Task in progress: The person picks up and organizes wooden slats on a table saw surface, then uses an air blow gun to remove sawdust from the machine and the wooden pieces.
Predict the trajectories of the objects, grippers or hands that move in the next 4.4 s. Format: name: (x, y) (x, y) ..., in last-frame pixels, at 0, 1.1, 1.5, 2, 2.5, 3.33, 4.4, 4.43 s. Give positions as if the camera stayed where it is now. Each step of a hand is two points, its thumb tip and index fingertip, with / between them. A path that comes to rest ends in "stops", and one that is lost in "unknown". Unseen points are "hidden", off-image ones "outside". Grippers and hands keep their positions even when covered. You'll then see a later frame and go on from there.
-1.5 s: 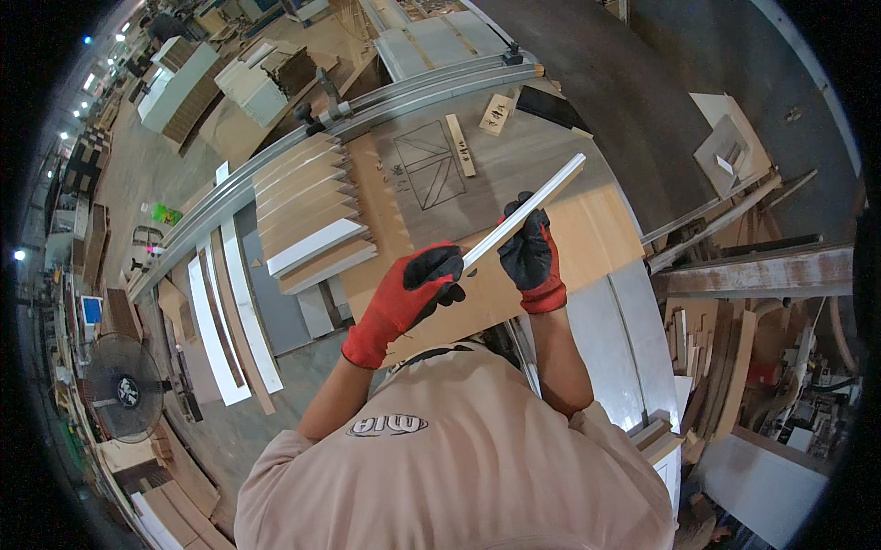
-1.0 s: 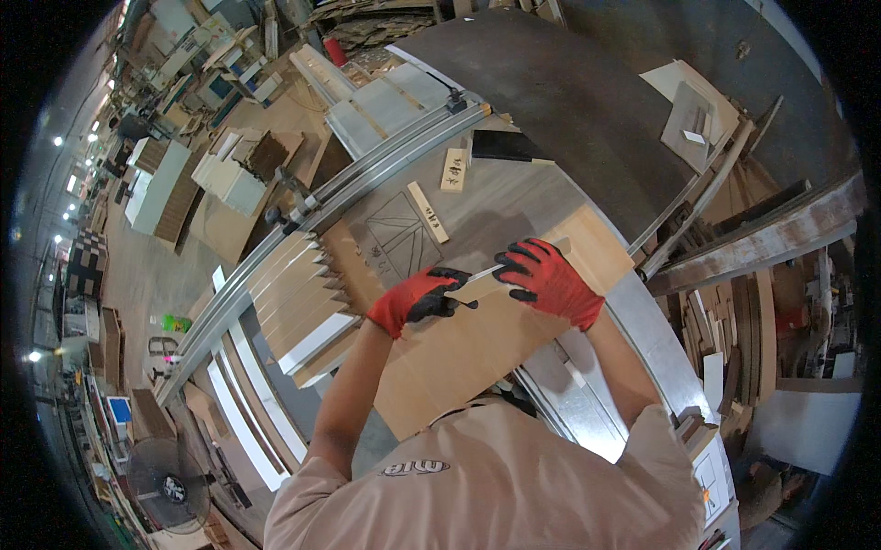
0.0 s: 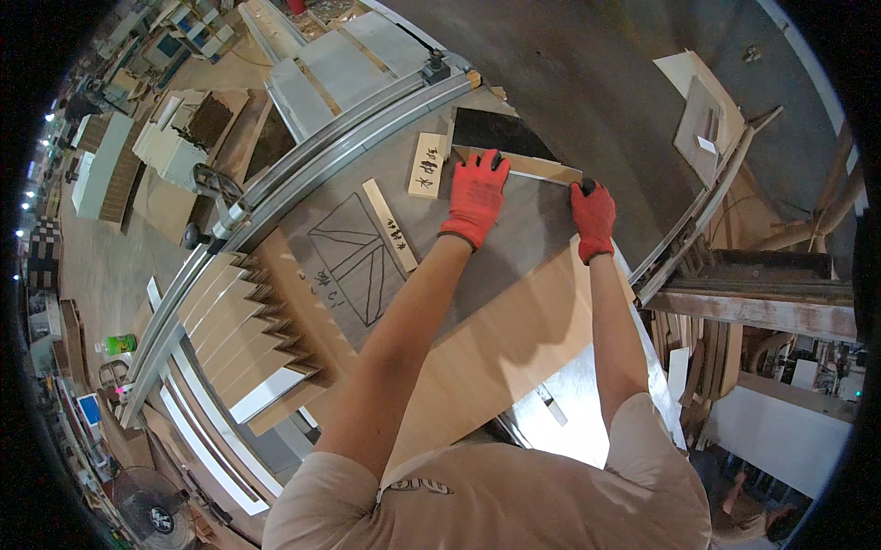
wooden slat with white edge: (519, 166) (526, 165) (522, 165) (522, 162) (523, 164) (521, 166) (501, 160) (504, 160)
left hand: (497, 187)/(503, 161) (379, 109)/(357, 98) (369, 132)/(330, 109) (367, 134)/(329, 108) (366, 131)/(324, 107) (365, 130)/(323, 106) (365, 146)/(315, 115) (369, 154)/(317, 126)
right hand: (570, 187)/(585, 184) (511, 178)/(511, 165) (507, 176)/(507, 163) (502, 181)/(502, 161) (500, 171)/(501, 161) (499, 170)/(500, 161) (526, 180)/(536, 155) (535, 183)/(545, 159)

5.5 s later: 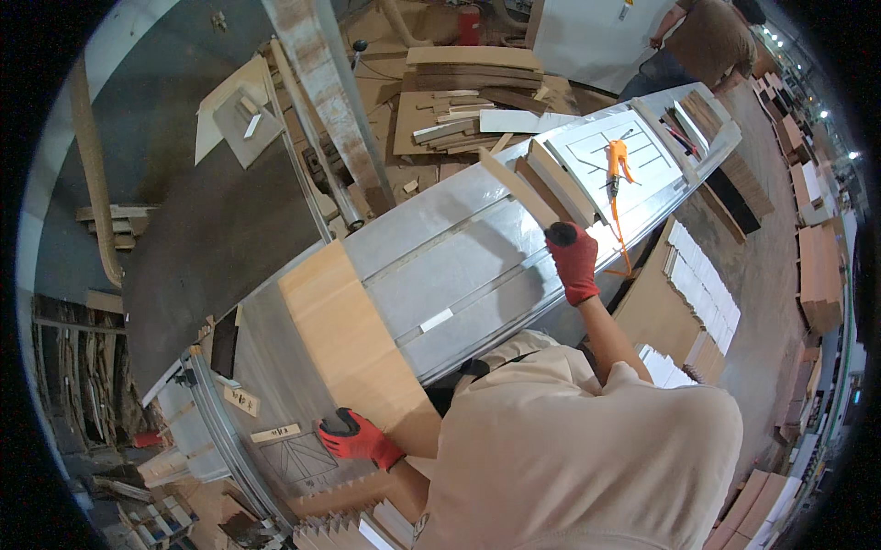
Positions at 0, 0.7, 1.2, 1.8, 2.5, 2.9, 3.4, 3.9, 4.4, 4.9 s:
wooden slat with white edge: (523, 194) (549, 201) (535, 229) hidden hidden hidden hidden hidden hidden hidden
wooden slat with white edge: hidden hidden hidden (403, 521) (405, 544) (371, 530) (374, 533) (354, 478) (315, 408) (258, 335)
left hand: (339, 412)/(319, 422) (342, 408)/(316, 420) (358, 406)/(334, 414) (431, 548)/outside outside outside outside (369, 483)/(345, 478) (333, 410)/(315, 391) (281, 345)/(258, 337)
right hand: (545, 238)/(552, 232) (564, 240)/(579, 229) (443, 275)/(443, 264) (390, 489)/(365, 487) (391, 492)/(379, 489) (384, 464)/(380, 463) (391, 462)/(388, 465) (348, 444)/(346, 452) (334, 393)/(326, 389) (278, 307)/(255, 309)

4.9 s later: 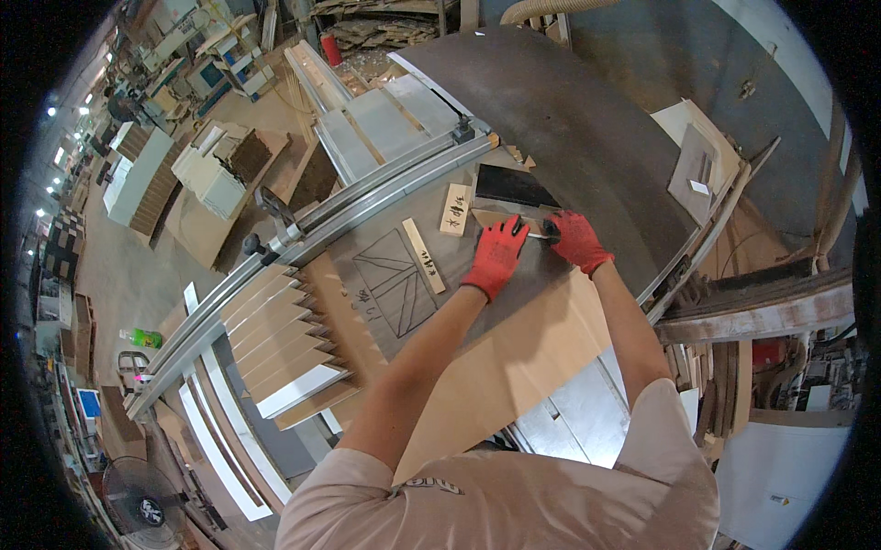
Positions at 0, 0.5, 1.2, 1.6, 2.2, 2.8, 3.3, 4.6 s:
left hand: (517, 254)/(525, 228) (519, 233)/(522, 211) (479, 196)/(464, 178) (512, 234)/(516, 211) (509, 227)/(505, 205) (501, 225)/(501, 207) (414, 194)/(393, 172) (390, 194)/(360, 164)
right hand: (553, 246)/(548, 218) (576, 225)/(595, 216) (579, 225)/(584, 226) (572, 221)/(575, 226) (577, 226)/(581, 226) (517, 222)/(517, 209) (516, 223)/(516, 215) (506, 220)/(509, 207)

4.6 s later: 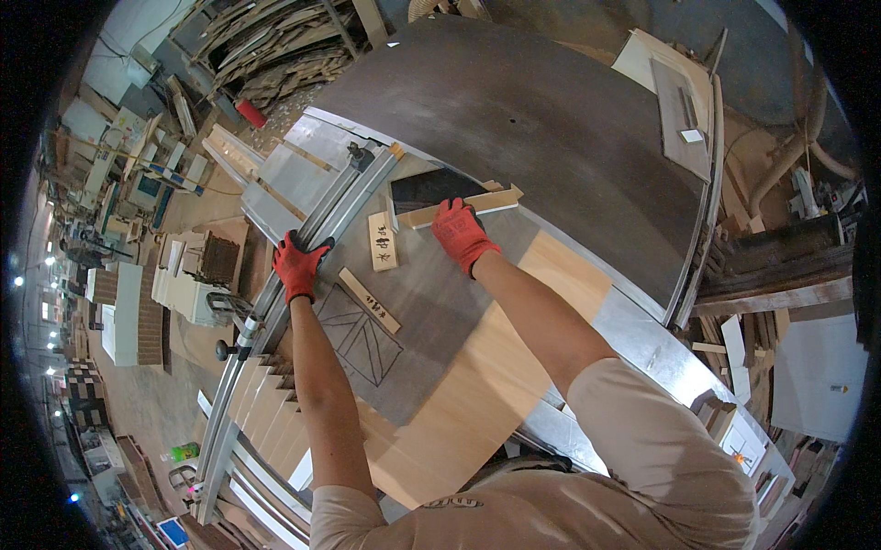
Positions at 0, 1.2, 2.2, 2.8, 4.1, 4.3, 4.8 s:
wooden slat with white edge: (458, 208) (459, 207) (465, 245) (703, 424) (697, 440) (697, 441) (685, 475)
left hand: (327, 249)/(290, 233) (334, 243)/(293, 230) (424, 356)/(388, 340) (414, 337)/(381, 323) (413, 337)/(377, 320) (417, 341)/(384, 326) (450, 394)/(415, 376)
right hand: (443, 226)/(443, 212) (454, 222)/(453, 210) (517, 256)/(515, 229) (674, 462)/(684, 466) (694, 430)/(739, 431) (696, 427)/(737, 428) (662, 391)/(685, 375)

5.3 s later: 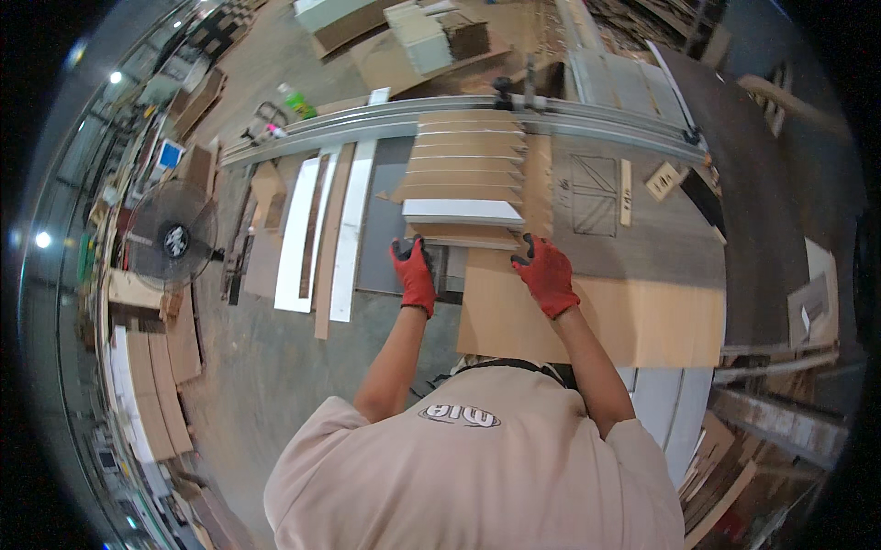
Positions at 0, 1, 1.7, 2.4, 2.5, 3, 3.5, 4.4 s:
wooden slat with white edge: (465, 238) (547, 239) (619, 288) (610, 285) stops
left hand: (420, 239)/(404, 235) (485, 253)/(478, 240) (606, 318)/(621, 257) (603, 313)/(623, 272) (592, 286)/(607, 253) (601, 280)/(610, 238) stops
right hand: (517, 263)/(532, 240) (581, 257)/(569, 243) (583, 323)/(603, 288) (585, 329)/(613, 296) (590, 325)/(621, 291) (593, 334)/(620, 299) (592, 335)/(618, 302) (601, 330)/(626, 304)

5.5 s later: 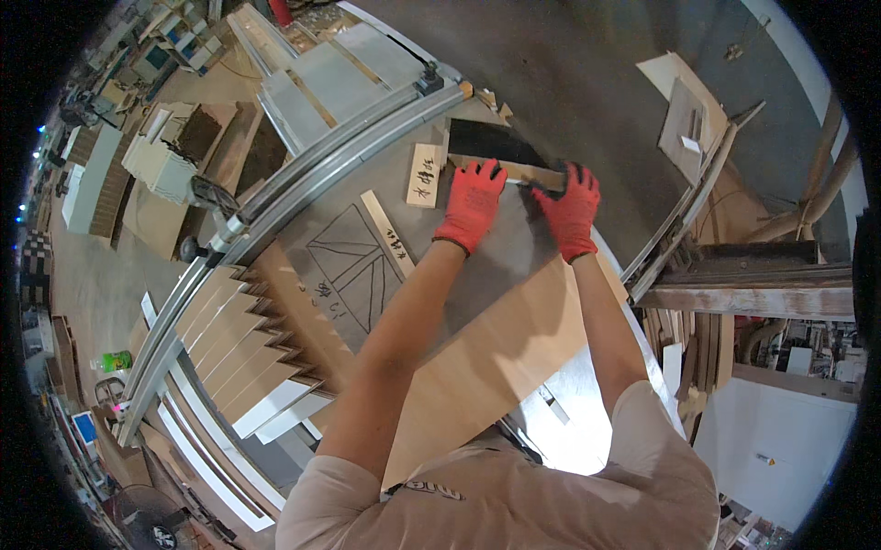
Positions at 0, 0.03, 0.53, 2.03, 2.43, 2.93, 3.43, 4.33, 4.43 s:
left hand: (492, 192)/(500, 171) (492, 191)/(500, 171) (462, 164)/(440, 143) (484, 197)/(495, 170) (483, 195)/(487, 167) (479, 191)/(484, 164) (421, 133)/(405, 109) (345, 135)/(315, 129) (344, 135)/(315, 130)
right hand: (539, 190)/(565, 165) (546, 188)/(575, 168) (558, 183)/(575, 187) (538, 191)/(549, 171) (516, 193)/(522, 169) (517, 192)/(528, 171) (497, 186)/(497, 175) stops

